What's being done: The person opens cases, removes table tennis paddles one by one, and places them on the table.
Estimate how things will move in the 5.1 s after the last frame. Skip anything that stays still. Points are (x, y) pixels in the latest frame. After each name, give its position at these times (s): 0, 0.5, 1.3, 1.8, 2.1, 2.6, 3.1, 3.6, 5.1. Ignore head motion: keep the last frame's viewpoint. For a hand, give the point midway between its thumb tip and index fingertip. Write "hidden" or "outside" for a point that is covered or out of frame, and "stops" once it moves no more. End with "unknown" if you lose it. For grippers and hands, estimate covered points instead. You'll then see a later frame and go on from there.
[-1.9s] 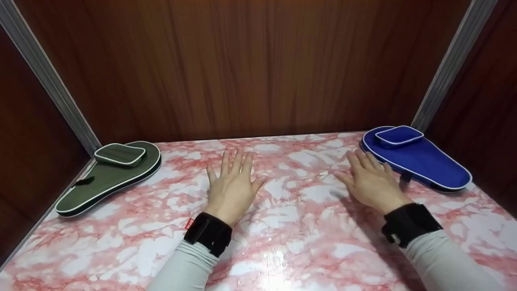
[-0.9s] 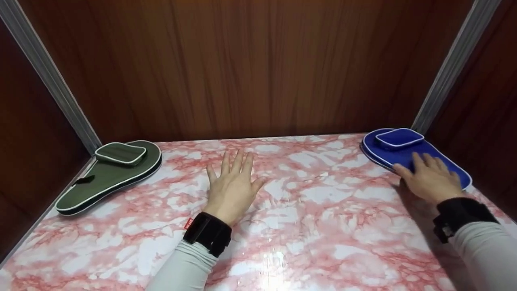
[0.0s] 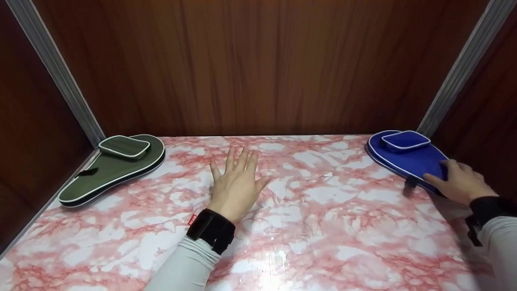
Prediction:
blue paddle case: (414, 160) (410, 162) (359, 169) (327, 173) (309, 181) (293, 189) (292, 190) (291, 191) (275, 200)
right hand: (438, 165) (431, 167) (378, 179) (344, 186) (323, 194) (304, 203) (308, 168) (308, 167) (308, 198)

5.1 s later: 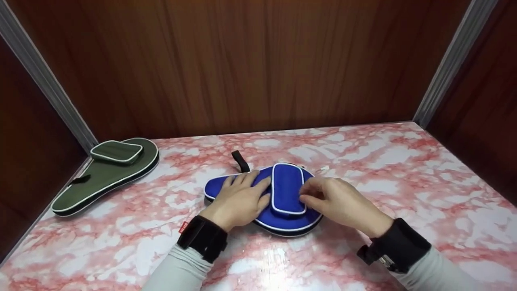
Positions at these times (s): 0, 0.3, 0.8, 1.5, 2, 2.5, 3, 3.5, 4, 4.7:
blue paddle case: (271, 198) (273, 202) (276, 208) (278, 204) (277, 203) (278, 202) (278, 202) (278, 202) (277, 200) (273, 195)
left hand: (275, 184) (275, 186) (291, 188) (298, 207) unknown
right hand: (305, 194) (308, 177) (305, 186) (310, 174) (307, 175) (320, 187) (325, 187) (333, 192) (336, 199) (329, 187)

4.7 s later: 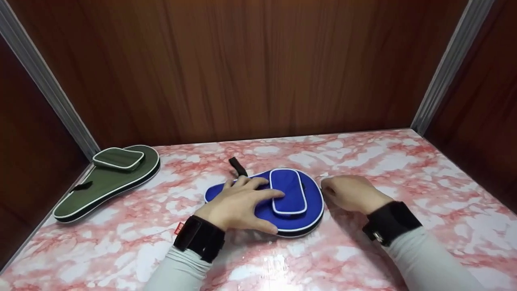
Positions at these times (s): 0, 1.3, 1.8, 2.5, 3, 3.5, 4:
blue paddle case: (272, 201) (272, 198) (272, 198) (278, 193) stops
right hand: (328, 193) (330, 199) (331, 210) (336, 200) (333, 197) (332, 205) (323, 211)

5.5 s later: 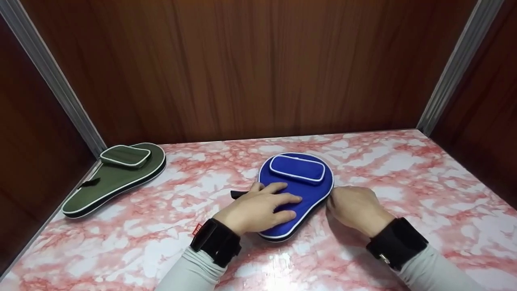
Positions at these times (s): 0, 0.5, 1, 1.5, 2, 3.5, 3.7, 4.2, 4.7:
blue paddle case: (292, 192) (291, 192) (289, 192) (289, 192) (287, 190) (279, 190) stops
right hand: (335, 200) (329, 205) (321, 210) (316, 216) (316, 219) (325, 215) (326, 221) (330, 232) (322, 245)

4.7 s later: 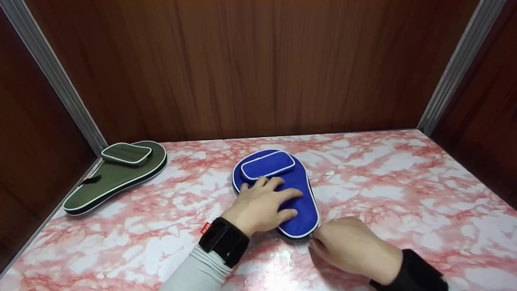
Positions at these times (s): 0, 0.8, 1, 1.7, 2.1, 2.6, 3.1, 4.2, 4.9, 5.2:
left hand: (303, 199) (303, 198) (303, 198) (303, 199) (299, 202) (297, 194) (293, 191) (282, 185) (277, 175) (264, 178)
right hand: (322, 243) (296, 243) (290, 241) (309, 232) (327, 206) (330, 182) stops

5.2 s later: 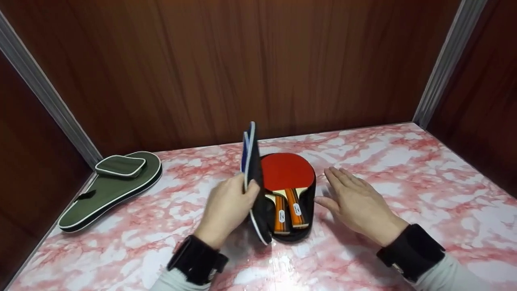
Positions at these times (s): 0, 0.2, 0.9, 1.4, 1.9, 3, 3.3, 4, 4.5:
blue paddle case: (267, 191) (259, 192) (253, 193) stops
red table tennis paddle: (288, 179) (288, 179) (286, 179) (283, 179) (284, 178) (285, 173) (289, 171) (343, 153) (367, 145)
left hand: (258, 183) (245, 192) (229, 200) (231, 199) (235, 200) stops
right hand: (325, 182) (324, 182) (292, 200) (295, 210) (304, 207) (314, 192) (321, 189) (374, 174) (394, 167)

